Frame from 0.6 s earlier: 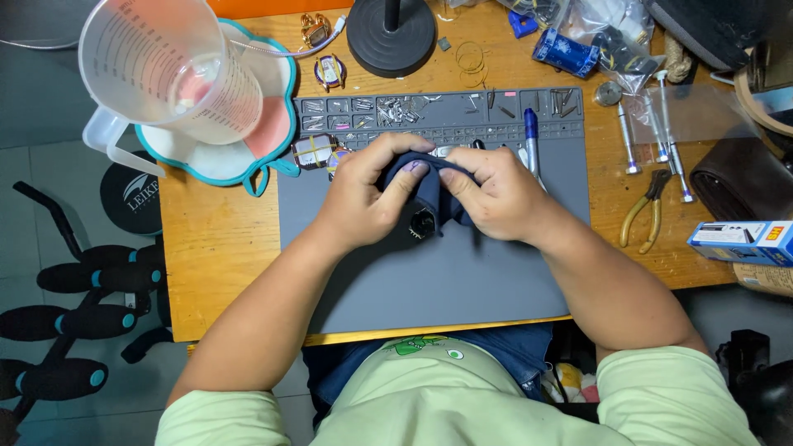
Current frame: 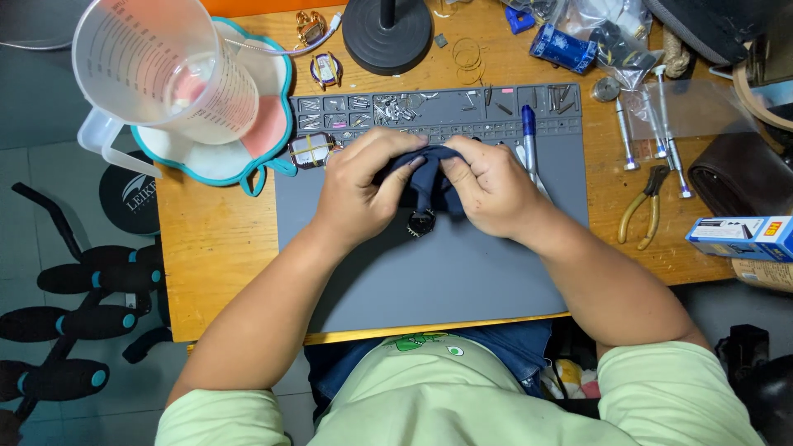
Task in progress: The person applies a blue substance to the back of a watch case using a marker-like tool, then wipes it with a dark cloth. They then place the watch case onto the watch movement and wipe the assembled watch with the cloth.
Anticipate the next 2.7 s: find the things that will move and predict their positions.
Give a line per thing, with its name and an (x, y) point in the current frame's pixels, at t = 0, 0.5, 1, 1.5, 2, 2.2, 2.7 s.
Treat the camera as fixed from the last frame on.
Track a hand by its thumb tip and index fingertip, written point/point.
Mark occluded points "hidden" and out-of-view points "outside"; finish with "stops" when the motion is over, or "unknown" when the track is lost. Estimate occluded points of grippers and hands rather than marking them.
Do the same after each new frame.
dark navy cloth: (430, 176) (417, 169) (417, 180) (428, 183) (420, 200) (422, 181) (431, 190)
left hand: (418, 155)/(429, 144) (422, 160)/(423, 150) (419, 160)/(420, 154) (407, 187)/(424, 160) (405, 187)/(417, 151) (394, 174)/(399, 133) (406, 177)/(421, 148)
right hand: (449, 152)/(432, 171) (436, 154)/(421, 163) (435, 160)/(453, 190) (441, 180)/(426, 140) (424, 181)/(434, 193) (436, 167)/(423, 167) (441, 162)/(446, 191)

